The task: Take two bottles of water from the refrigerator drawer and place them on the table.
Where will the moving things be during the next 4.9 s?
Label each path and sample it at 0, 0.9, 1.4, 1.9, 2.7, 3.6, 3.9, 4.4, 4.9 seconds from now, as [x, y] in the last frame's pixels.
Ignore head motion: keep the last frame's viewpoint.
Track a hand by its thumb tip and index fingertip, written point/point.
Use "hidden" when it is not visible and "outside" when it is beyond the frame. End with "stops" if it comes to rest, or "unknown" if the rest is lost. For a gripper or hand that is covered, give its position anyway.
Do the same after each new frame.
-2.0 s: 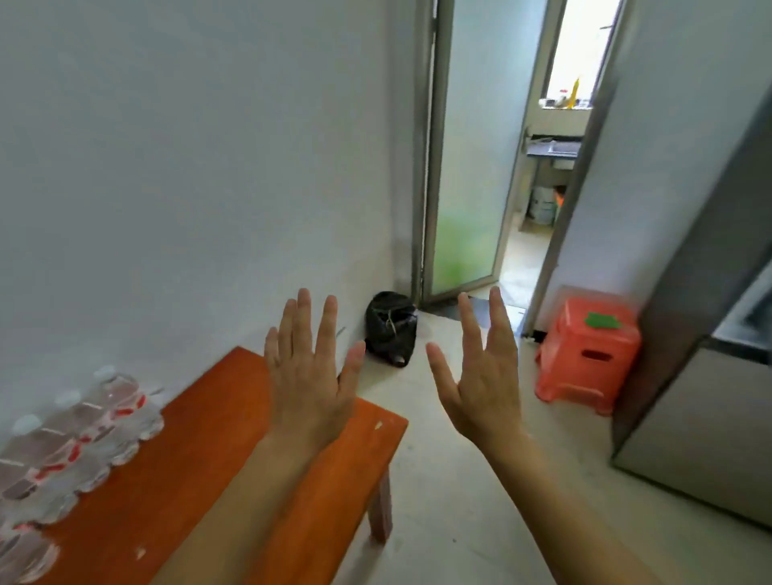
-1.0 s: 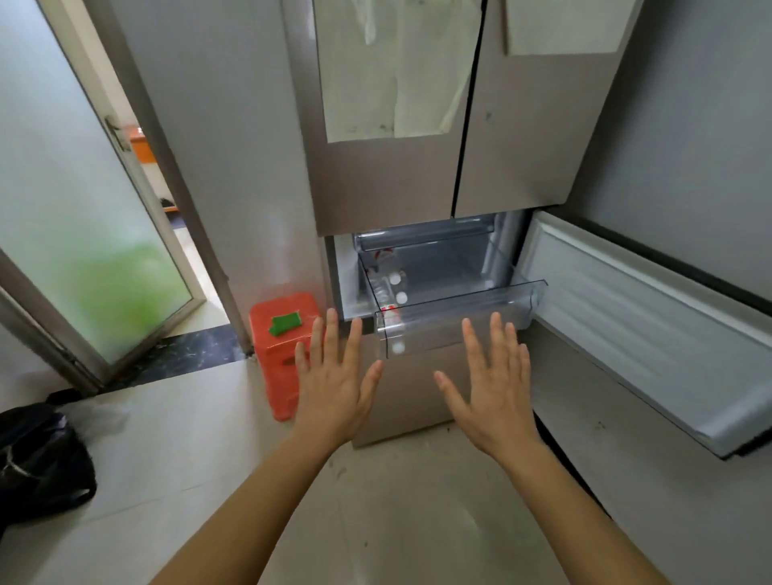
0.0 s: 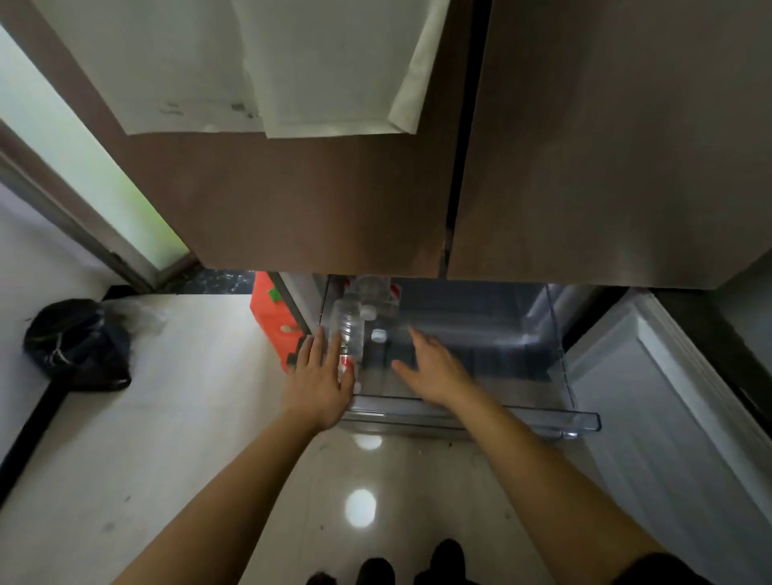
clear water bottle with red label: [347, 339] [355, 324] [377, 337] [372, 320] [361, 339] outside hidden hidden hidden
clear water bottle with red label: [376, 293] [418, 306] [463, 328] [460, 328] [453, 354] outside outside hidden hidden
left hand: [352, 361]/[334, 329] [362, 361]/[340, 330] [378, 389]/[385, 324] [369, 346]/[341, 312] [381, 355]/[348, 316] outside unknown
right hand: [392, 360]/[409, 321] [449, 303]/[432, 319] [498, 339]/[485, 360] [476, 317]/[482, 316] [430, 367]/[466, 328] outside outside unknown

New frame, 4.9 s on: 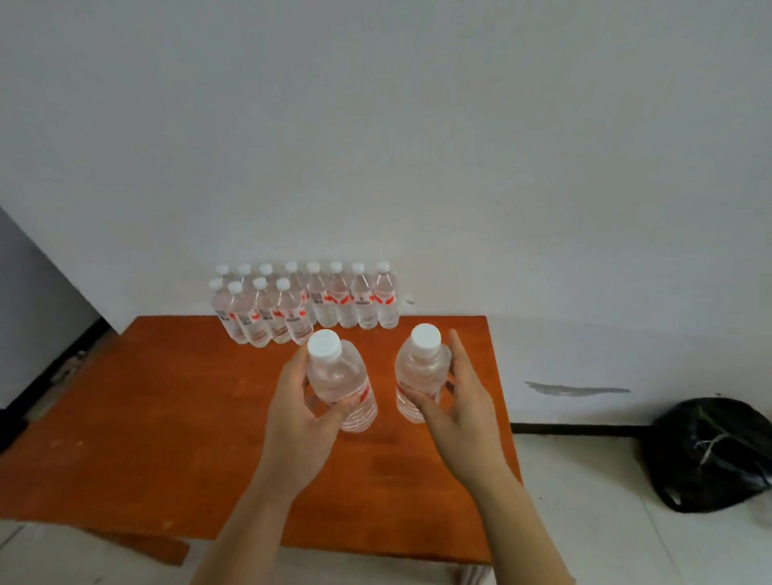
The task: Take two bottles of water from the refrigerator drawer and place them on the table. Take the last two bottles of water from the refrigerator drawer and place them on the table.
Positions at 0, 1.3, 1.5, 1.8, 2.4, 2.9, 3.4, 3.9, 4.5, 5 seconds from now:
clear water bottle with red label: [341, 381] [318, 313] stops
clear water bottle with red label: [421, 373] [338, 309] stops
left hand: [361, 398]/[329, 340] [312, 312]/[305, 293] [311, 308]/[306, 291] [308, 291]/[305, 268] [403, 237]/[402, 205] outside unknown
right hand: [405, 390]/[454, 330] [336, 308]/[340, 284] [334, 309]/[338, 284] [323, 288]/[330, 267] [469, 280]/[511, 253] unknown

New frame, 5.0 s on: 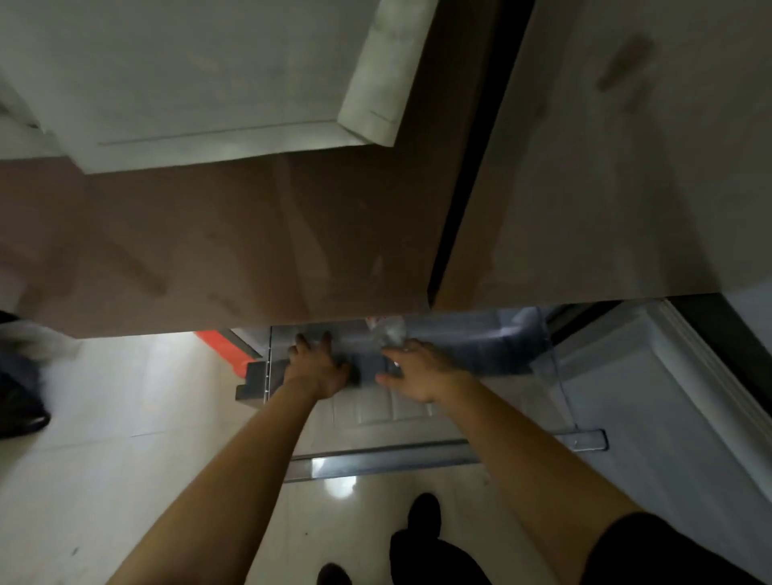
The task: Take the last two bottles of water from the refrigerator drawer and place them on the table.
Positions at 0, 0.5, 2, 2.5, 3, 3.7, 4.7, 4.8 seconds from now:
clear water bottle with red label: [314, 334] [318, 352] [305, 401] outside hidden hidden hidden hidden
clear water bottle with red label: [388, 332] [392, 350] [418, 361] [172, 451] hidden hidden hidden hidden
left hand: [350, 363]/[325, 330] [344, 405]/[342, 381] [323, 401]/[289, 377] [75, 564]/outside unknown
right hand: [374, 374]/[380, 347] [382, 404]/[386, 382] [389, 373]/[429, 332] [132, 483]/[138, 382] unknown

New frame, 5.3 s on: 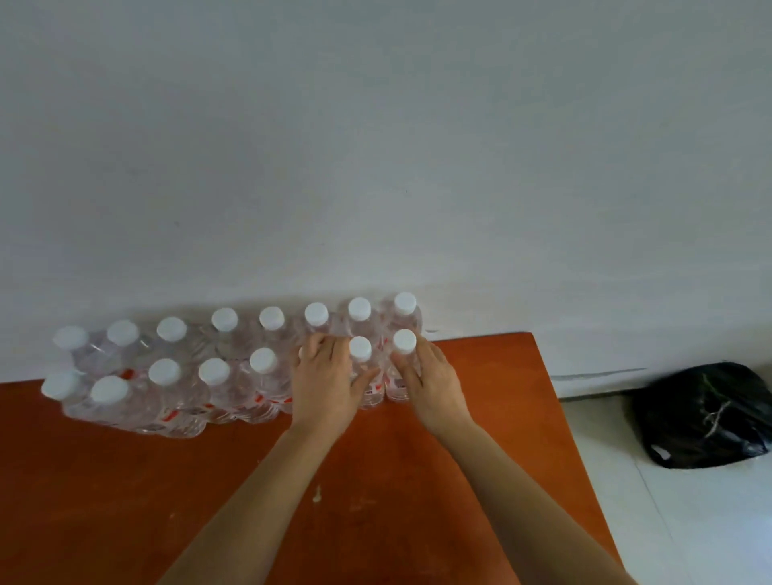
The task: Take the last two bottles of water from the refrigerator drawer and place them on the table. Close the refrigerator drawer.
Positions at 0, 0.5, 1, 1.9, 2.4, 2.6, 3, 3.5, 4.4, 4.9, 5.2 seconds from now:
clear water bottle with red label: [365, 372] [367, 376] [379, 420] hidden hidden hidden hidden hidden hidden hidden hidden
clear water bottle with red label: [402, 365] [405, 367] [420, 404] hidden hidden hidden hidden hidden hidden hidden hidden
left hand: [377, 367]/[347, 345] [376, 375]/[348, 355] [391, 309]/[360, 259] unknown
right hand: [398, 350]/[401, 332] [393, 357]/[409, 323] [521, 314]/[561, 244] unknown

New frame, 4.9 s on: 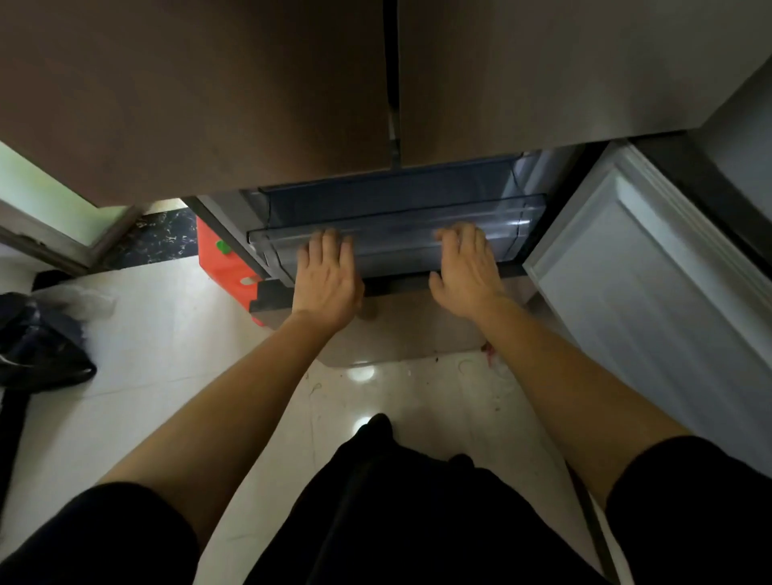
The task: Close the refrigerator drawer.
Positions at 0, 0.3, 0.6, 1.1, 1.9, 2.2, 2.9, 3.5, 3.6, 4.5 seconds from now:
clear plastic refrigerator drawer: [396, 223] [396, 213] [393, 201] [379, 200] [379, 200] [379, 200] [379, 200] [379, 200] [379, 200] hidden
refrigerator compartment door with white lining: [663, 296] [663, 296] [663, 296] [663, 296] outside outside outside [327, 523] [308, 487] [401, 240]
left hand: [360, 278]/[343, 240] [361, 278]/[343, 222] [346, 267]/[335, 202] [355, 244]/[336, 186] outside outside outside/[729, 485] [249, 495]/[268, 456] [226, 476]/[227, 416] [220, 247]/[169, 214]
right hand: [437, 277]/[443, 238] [434, 261]/[440, 207] [431, 244]/[444, 177] [455, 234]/[485, 176] outside outside outside [360, 435]/[440, 392] [322, 409]/[415, 368] [303, 252]/[375, 195]

